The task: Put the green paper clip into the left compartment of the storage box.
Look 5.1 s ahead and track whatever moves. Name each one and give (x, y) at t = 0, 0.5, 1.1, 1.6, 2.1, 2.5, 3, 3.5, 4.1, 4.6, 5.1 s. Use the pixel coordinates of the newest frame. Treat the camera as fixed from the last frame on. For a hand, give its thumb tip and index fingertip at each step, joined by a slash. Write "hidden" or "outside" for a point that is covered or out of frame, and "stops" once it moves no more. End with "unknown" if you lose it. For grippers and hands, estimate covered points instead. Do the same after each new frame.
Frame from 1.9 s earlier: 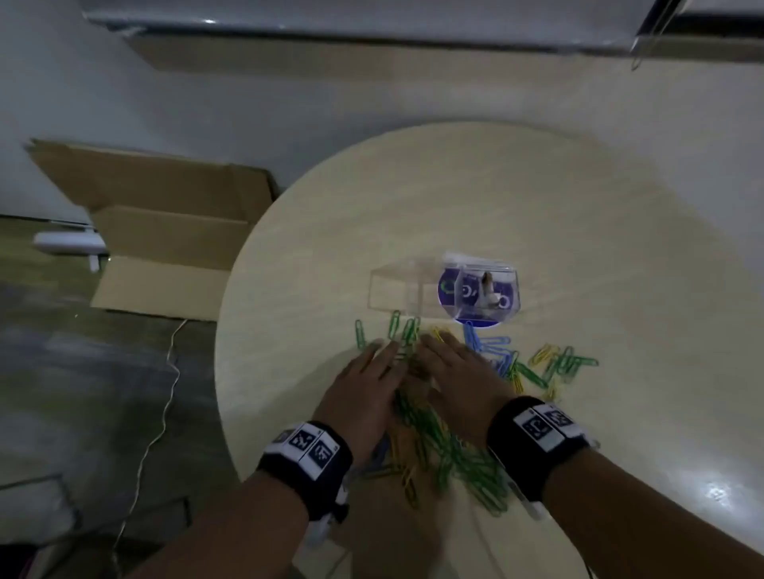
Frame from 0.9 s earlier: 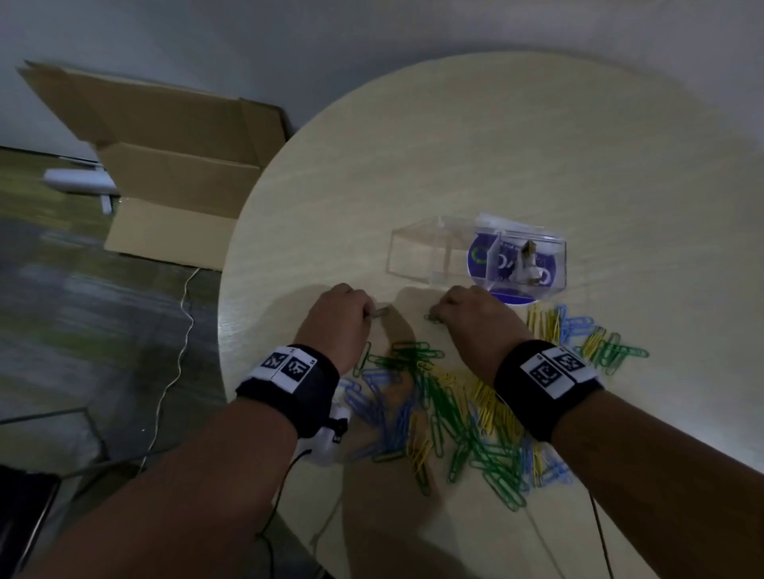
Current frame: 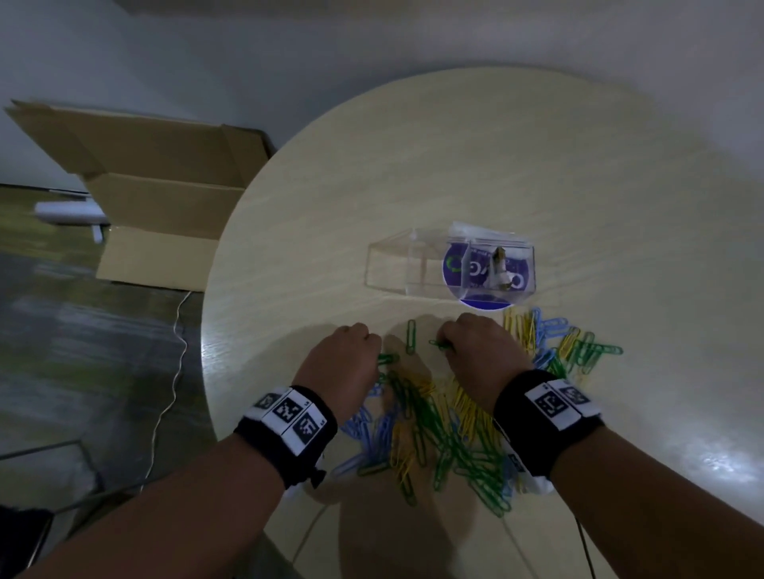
green paper clip: (384, 358) (416, 257) hidden hidden hidden hidden hidden hidden hidden hidden hidden
small bunch of green paper clips: (439, 343) (467, 262) hidden hidden hidden hidden hidden hidden hidden hidden hidden
green paper clip: (411, 335) (411, 335) (411, 335) (411, 335) (383, 363) (384, 392) (387, 438) (395, 410) (426, 331) (449, 270) hidden
green paper clip: hidden hidden hidden (320, 348) (339, 345) (356, 368) (365, 358) (372, 357) (361, 359) (407, 251) hidden
left hand: (361, 378)/(362, 373) (414, 266)/(412, 260) (354, 403)/(361, 381) (349, 402)/(352, 374) (330, 352)/(332, 349) (345, 377)/(355, 363) (359, 364)/(360, 357) (365, 358)/(363, 354) (344, 374)/(351, 361) (404, 258)/(403, 255) (374, 297)/(385, 290)
right hand: (448, 347)/(442, 340) (469, 271)/(464, 264) (445, 433)/(435, 388) (466, 421)/(464, 399) (415, 343)/(417, 340) (466, 393)/(440, 371) (412, 406)/(424, 392) (426, 387)/(425, 373) (441, 407)/(432, 395) (462, 267)/(465, 254) (473, 292)/(466, 288)

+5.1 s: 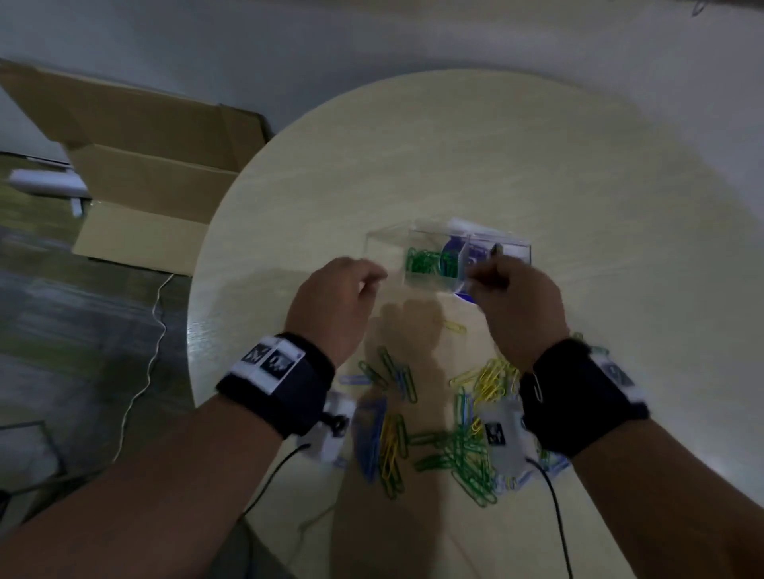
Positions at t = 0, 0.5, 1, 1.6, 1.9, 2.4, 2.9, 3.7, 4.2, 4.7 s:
green paper clip: (372, 374) (372, 374) (373, 376) (372, 363) (384, 359) (401, 289) hidden hidden hidden hidden
green paper clip: (409, 383) (409, 383) (423, 375) (404, 429) (429, 417) (463, 317) hidden hidden hidden hidden
left hand: (373, 282)/(384, 276) (340, 449)/(356, 415) (360, 379)/(362, 379) (362, 364)/(365, 361) (370, 365)/(367, 360) (398, 299)/(393, 299) (406, 276)/(411, 275) (384, 413)/(391, 393) (412, 417)/(426, 398) (397, 406)/(402, 404)
right hand: (472, 283)/(465, 279) (432, 494)/(435, 428) (434, 384)/(435, 378) (413, 434)/(420, 427) (438, 424)/(445, 416) (472, 328)/(475, 325) (492, 306)/(483, 300) (493, 445)/(492, 395) (503, 404)/(500, 356) (495, 410)/(488, 391)

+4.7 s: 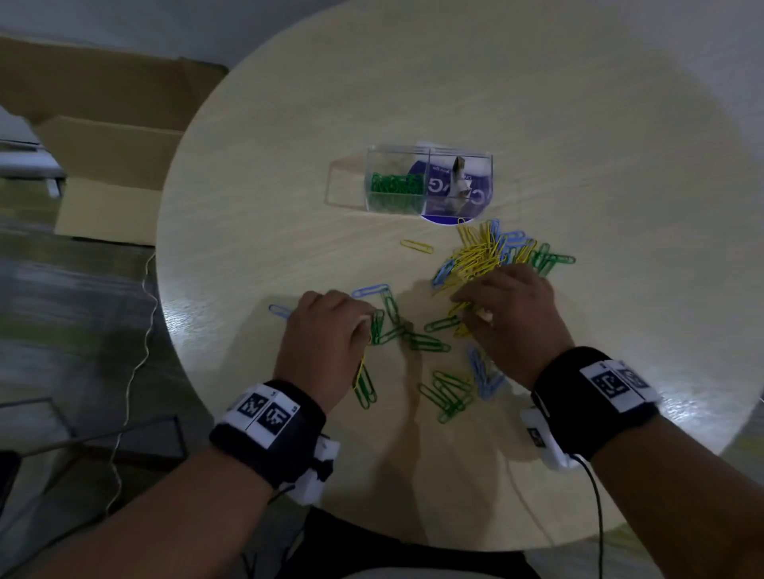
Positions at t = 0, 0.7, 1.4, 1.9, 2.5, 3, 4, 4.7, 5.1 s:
green paper clip: (390, 307) (401, 295) (386, 321) (373, 192) hidden hidden hidden hidden hidden
small bunch of green paper clips: (426, 343) (419, 341) (419, 353) (429, 209) hidden hidden hidden hidden hidden
small bunch of green paper clips: (364, 387) (364, 387) (364, 387) (364, 387) (364, 387) (364, 387) (364, 387) (367, 387) (394, 330)
small bunch of green paper clips: (445, 395) (445, 395) (445, 395) (445, 395) (445, 395) (445, 395) (445, 395) (445, 395) (436, 410)
left hand: (364, 321)/(369, 320) (395, 307)/(395, 296) (358, 322)/(362, 317) (372, 206)/(370, 203) (348, 168)/(355, 164) (358, 382)/(367, 337) (351, 394)/(368, 383) (353, 399)/(356, 390) (380, 337)/(382, 327)
right hand: (459, 316)/(452, 301) (436, 357)/(434, 344) (437, 354)/(433, 342) (437, 236)/(443, 230) (445, 154)/(437, 142) (454, 406)/(448, 366) (477, 359)/(456, 355) (449, 357)/(439, 355) (454, 428)/(451, 409)

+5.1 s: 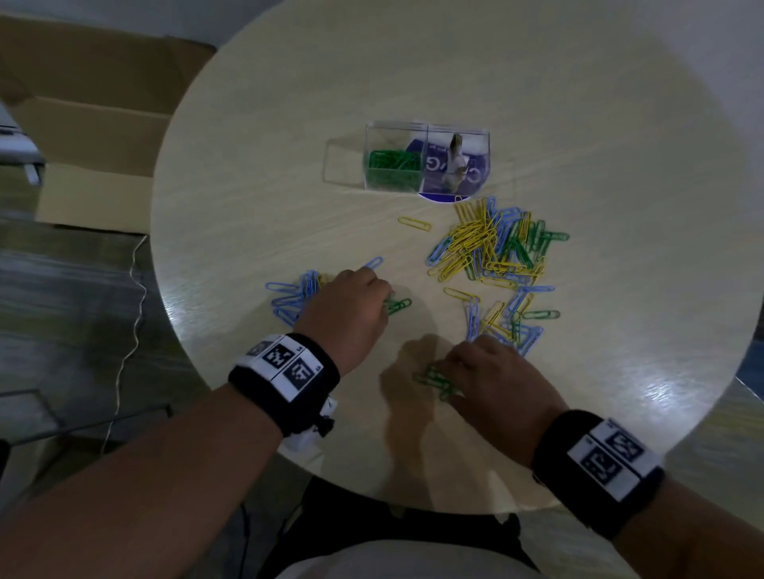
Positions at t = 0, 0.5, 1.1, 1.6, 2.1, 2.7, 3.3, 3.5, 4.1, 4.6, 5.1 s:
small bunch of green paper clips: (394, 306) (405, 319) (362, 180) hidden hidden hidden hidden hidden hidden hidden hidden
small bunch of green paper clips: (436, 382) (425, 392) (457, 168) hidden hidden hidden hidden hidden hidden hidden hidden
left hand: (380, 311)/(382, 302) (375, 316)/(384, 306) (364, 176)/(368, 172) (363, 112)/(371, 110) (369, 277)/(373, 259) (431, 303)/(430, 250) (368, 263)/(364, 262) (361, 262)/(363, 263) (348, 256)/(366, 240) (360, 243)/(383, 231) (389, 302)/(421, 283)
right hand: (454, 398)/(450, 380) (456, 415)/(444, 397) (457, 182)/(461, 174) (450, 120)/(442, 117) (434, 367)/(437, 307) (476, 314)/(479, 268) (505, 283)/(494, 269) (523, 276)/(512, 272) (444, 254)/(427, 240) (470, 267)/(453, 228) (482, 334)/(456, 309)

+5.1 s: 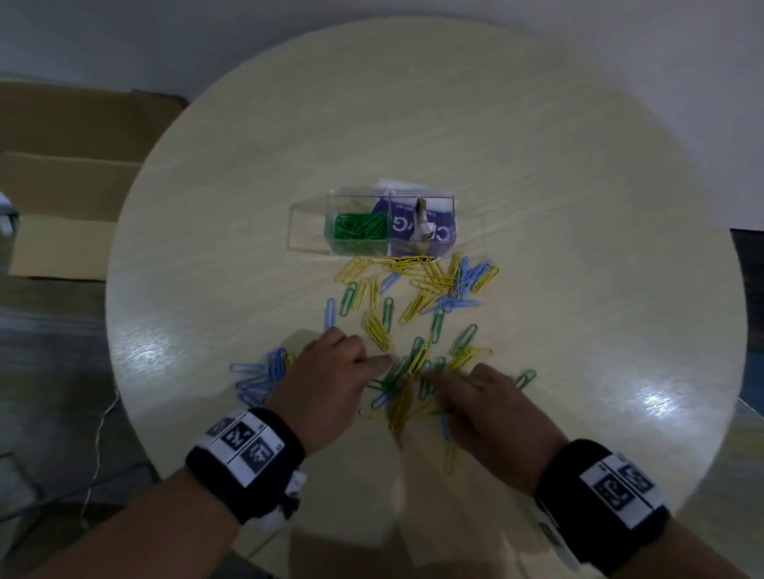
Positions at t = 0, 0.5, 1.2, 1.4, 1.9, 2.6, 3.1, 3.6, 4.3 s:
green paper clip: hidden hidden (392, 301) (384, 305) (403, 320) hidden hidden hidden hidden
green paper clip: hidden (462, 342) (441, 339) (445, 341) (463, 344) hidden hidden hidden hidden
left hand: (360, 378)/(393, 356) (340, 296)/(342, 292) (389, 310)/(386, 301) (383, 312)/(375, 304) (392, 323)/(392, 314) (316, 212)/(324, 203) (387, 449)/(415, 409) (373, 359)/(368, 361) (374, 363)/(412, 337)
right hand: (457, 414)/(429, 387) (479, 350)/(464, 342) (460, 347)/(452, 347) (460, 347)/(456, 345) (462, 354)/(464, 348) (395, 208)/(389, 205) (427, 500)/(438, 418) (524, 382)/(535, 385) (470, 410)/(437, 364)

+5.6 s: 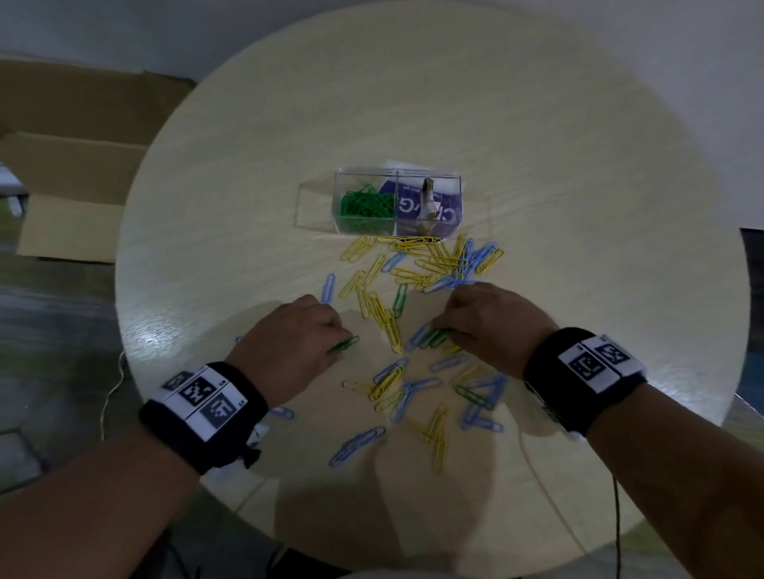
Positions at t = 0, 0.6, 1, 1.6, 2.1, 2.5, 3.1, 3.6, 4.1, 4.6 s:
green paper clip: (346, 344) (348, 350) (340, 229) hidden hidden hidden hidden hidden hidden hidden
green paper clip: (434, 338) (440, 334) (442, 261) hidden hidden hidden hidden hidden hidden hidden
green paper clip: (400, 300) (400, 300) (400, 300) (400, 300) (400, 300) (400, 300) (400, 300) (393, 294) (379, 300) hidden
green paper clip: (474, 398) (474, 398) (474, 398) (474, 398) (474, 398) (474, 398) (474, 398) (443, 401) (409, 470) hidden
left hand: (344, 358)/(344, 342) (335, 357)/(333, 348) (343, 236)/(336, 230) (307, 220)/(319, 215) (356, 398)/(368, 352) (370, 411)/(386, 396) (376, 324)/(378, 326) (381, 297)/(378, 299) (369, 311)/(366, 308) (249, 397)/(261, 396)
right hand: (452, 336)/(436, 330) (453, 341)/(448, 334) (456, 278)/(458, 268) (417, 194)/(410, 186) (442, 483)/(455, 400) (518, 381)/(508, 365) (479, 367)/(481, 365) (450, 403)/(454, 403) (427, 475)/(426, 470) (474, 428)/(474, 427)

